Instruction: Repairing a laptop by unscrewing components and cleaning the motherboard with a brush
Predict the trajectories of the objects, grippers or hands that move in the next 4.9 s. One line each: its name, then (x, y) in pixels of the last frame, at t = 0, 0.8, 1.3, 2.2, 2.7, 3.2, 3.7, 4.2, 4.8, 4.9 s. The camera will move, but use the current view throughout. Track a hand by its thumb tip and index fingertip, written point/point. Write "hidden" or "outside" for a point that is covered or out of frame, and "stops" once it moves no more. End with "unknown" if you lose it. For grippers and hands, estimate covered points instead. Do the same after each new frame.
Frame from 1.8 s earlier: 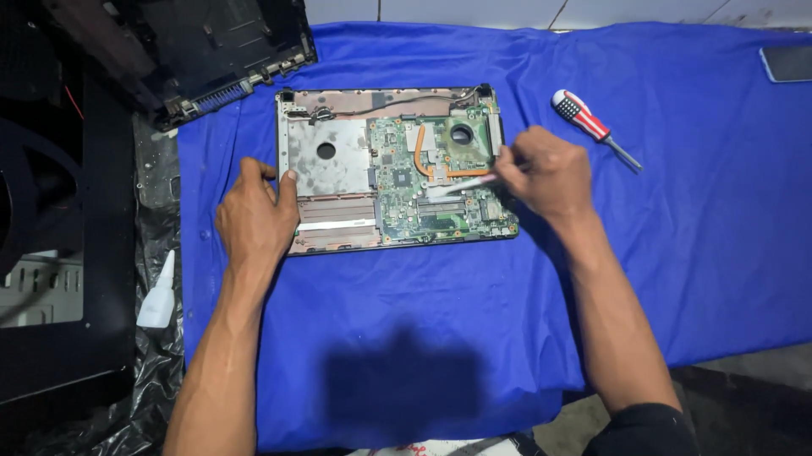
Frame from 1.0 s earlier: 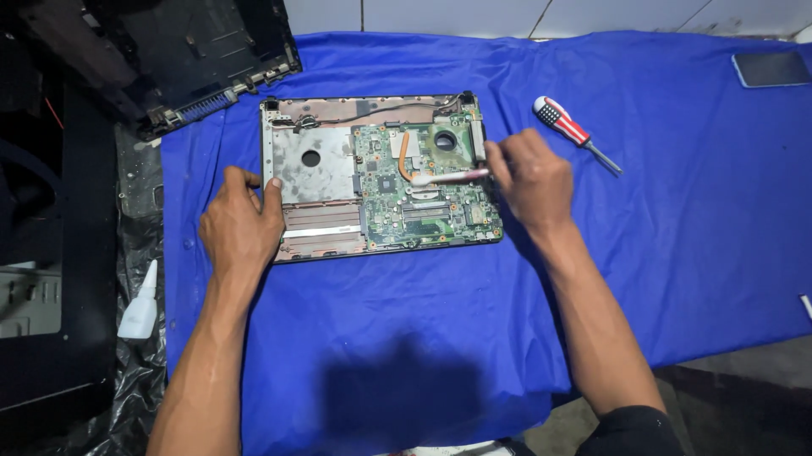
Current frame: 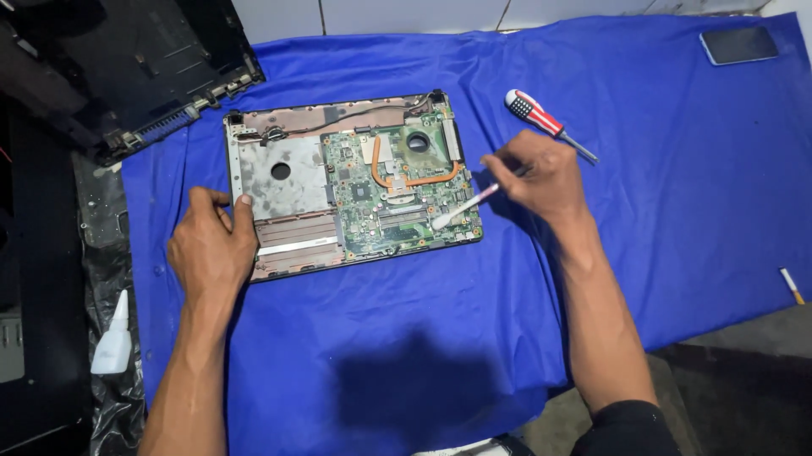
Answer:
white and pink toothbrush: (483, 195) (509, 158) (505, 131) (505, 106) (511, 143) (484, 155) (510, 165) (509, 175) (476, 190) (476, 179)
right hand: (492, 149)/(506, 159) (524, 123)/(535, 132) (509, 132)/(518, 126) (517, 127)/(508, 112) (527, 117)/(547, 134) (495, 126)/(516, 145) (529, 131)/(545, 148) (524, 140)/(540, 153) (484, 145)/(506, 164) (487, 140)/(508, 161)

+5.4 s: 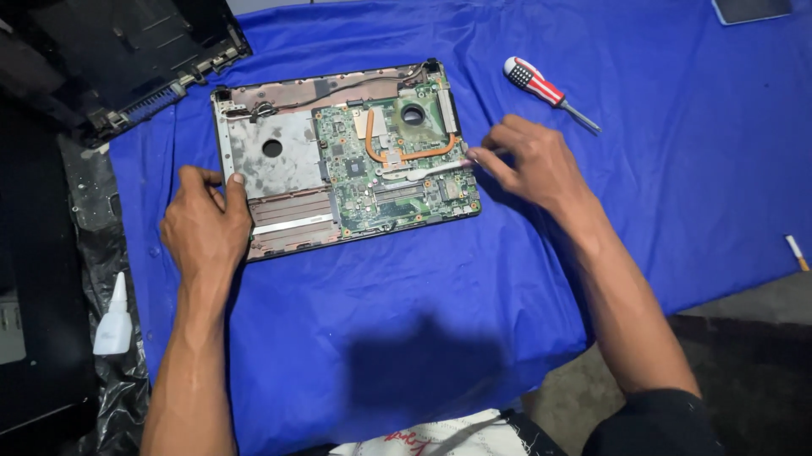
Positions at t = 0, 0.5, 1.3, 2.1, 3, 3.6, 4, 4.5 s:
white and pink toothbrush: (457, 165) (406, 248) (421, 152) (364, 129) (401, 100) (404, 91) (399, 119) (388, 127)
right hand: (471, 152)/(488, 152) (433, 283)/(402, 258) (433, 147)/(434, 140) (397, 138)/(367, 123) (425, 114)/(400, 105) (424, 109)/(402, 98) (412, 128)/(401, 119) (410, 143)/(403, 129)

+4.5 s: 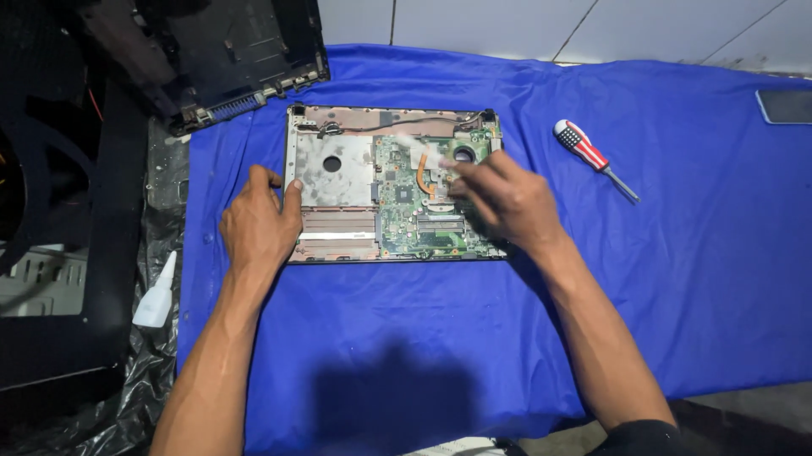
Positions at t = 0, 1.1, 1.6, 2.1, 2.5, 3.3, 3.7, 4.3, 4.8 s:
white and pink toothbrush: (447, 162) (534, 159) (523, 192) (522, 190) (499, 193) (501, 188) (484, 189) stops
left hand: (295, 184)/(277, 185) (295, 182)/(277, 184) (292, 171)/(274, 182) (281, 128)/(272, 133) stops
right hand: (464, 180)/(460, 166) (553, 131)/(562, 149) (524, 149)/(547, 171) (525, 149)/(549, 173) (510, 153)/(529, 176) (520, 150)/(540, 174) (500, 156)/(521, 180) stops

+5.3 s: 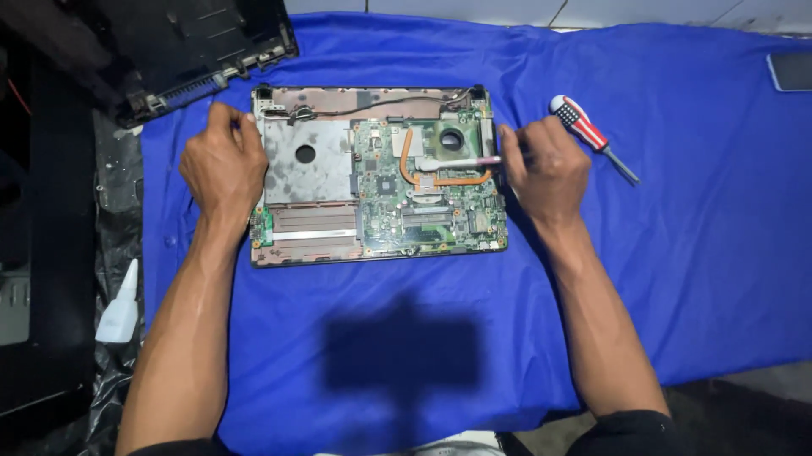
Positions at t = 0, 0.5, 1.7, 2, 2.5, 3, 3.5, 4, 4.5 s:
white and pink toothbrush: (478, 161) (523, 186) (561, 212) stops
stars-and-stripes handled screwdriver: (593, 136) (593, 136) (530, 147) (504, 148) (494, 150) (494, 152) (490, 153) (489, 152) (484, 153)
right hand: (499, 127)/(516, 148) (536, 126)/(557, 155) (535, 136)/(618, 93) (501, 157)/(571, 116) (489, 157)/(558, 116) (486, 159)/(553, 115) (483, 162)/(548, 119) (481, 162)/(542, 124) (498, 128)/(527, 113)

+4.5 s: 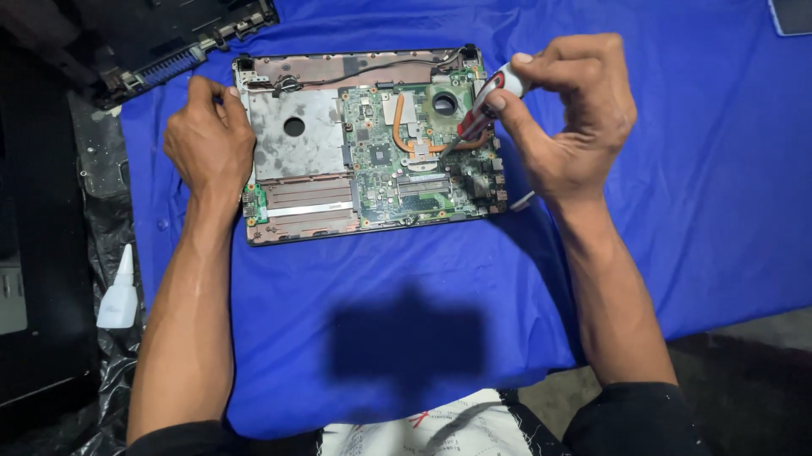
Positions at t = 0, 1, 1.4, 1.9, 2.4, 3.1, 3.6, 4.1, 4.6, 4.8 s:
white and pink toothbrush: (556, 181) (556, 181) (556, 181) (556, 181) (556, 181) (560, 158) (498, 108) (539, 82) (541, 70) (539, 96)
stars-and-stripes handled screwdriver: (478, 115) (470, 118) (472, 108) (467, 109) (511, 76) (560, 77) stops
right hand: (492, 86)/(522, 68) (499, 74)/(479, 39) (502, 77)/(502, 19) (496, 87)/(480, 34) (513, 80)/(509, 8) (558, 171)/(543, 161) (484, 115)/(453, 95) (539, 95)/(537, 77) (556, 97)/(548, 64) (547, 96)/(548, 98)

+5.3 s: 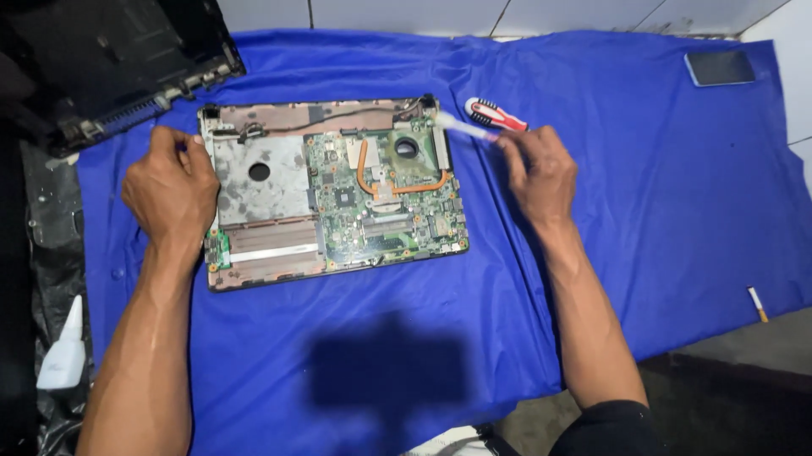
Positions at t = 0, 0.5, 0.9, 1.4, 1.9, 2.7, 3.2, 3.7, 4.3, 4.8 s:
white and pink toothbrush: (492, 137) (474, 130) (492, 117) (489, 129) (502, 146) (503, 143) (509, 148) (632, 132) (671, 137) (614, 141)
right hand: (503, 140)/(504, 135) (497, 149)/(477, 128) (515, 145)/(494, 123) (506, 135)/(509, 135) (518, 125)/(532, 151) (522, 124)/(536, 155) (525, 131)/(526, 160) (615, 140)/(600, 142) (642, 144)/(634, 152) (583, 149)/(573, 157)

